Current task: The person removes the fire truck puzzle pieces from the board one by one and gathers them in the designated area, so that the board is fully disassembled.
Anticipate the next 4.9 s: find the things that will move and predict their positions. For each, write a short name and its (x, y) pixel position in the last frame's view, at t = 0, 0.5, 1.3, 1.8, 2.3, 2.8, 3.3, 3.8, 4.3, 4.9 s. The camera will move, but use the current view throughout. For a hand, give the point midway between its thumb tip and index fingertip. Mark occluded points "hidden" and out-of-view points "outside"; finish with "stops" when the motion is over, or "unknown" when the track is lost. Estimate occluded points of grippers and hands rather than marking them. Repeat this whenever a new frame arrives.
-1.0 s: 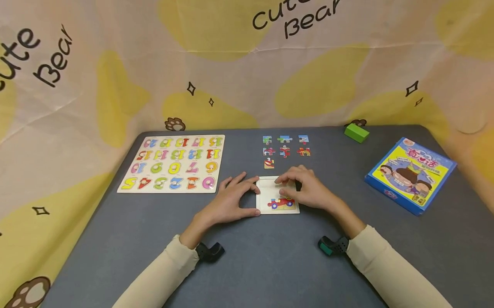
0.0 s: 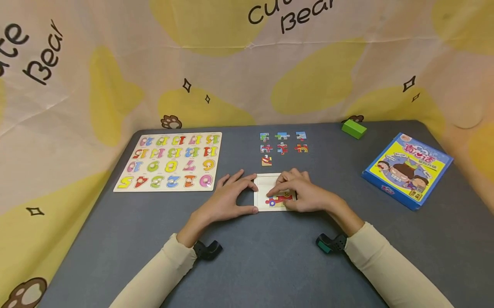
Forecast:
red fire truck jigsaw piece with wheel and side tabs: (273, 202) (273, 201) (273, 201) (273, 202) (274, 201) (274, 199) (284, 177) (286, 166) stops
right hand: (274, 199) (275, 200) (275, 200) (273, 201) (271, 203) (271, 200) (281, 180) (283, 167) (280, 165) (287, 164)

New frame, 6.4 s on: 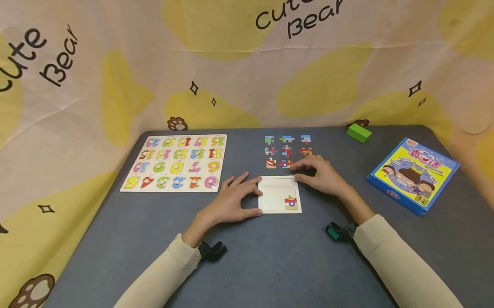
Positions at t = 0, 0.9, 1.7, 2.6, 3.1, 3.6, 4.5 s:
red and yellow fire truck corner jigsaw piece: (291, 203) (291, 202) (291, 203) (290, 202) (290, 202) (295, 191) (307, 179)
right hand: (290, 174) (285, 202) (287, 206) (286, 206) (286, 206) (291, 195) (303, 180)

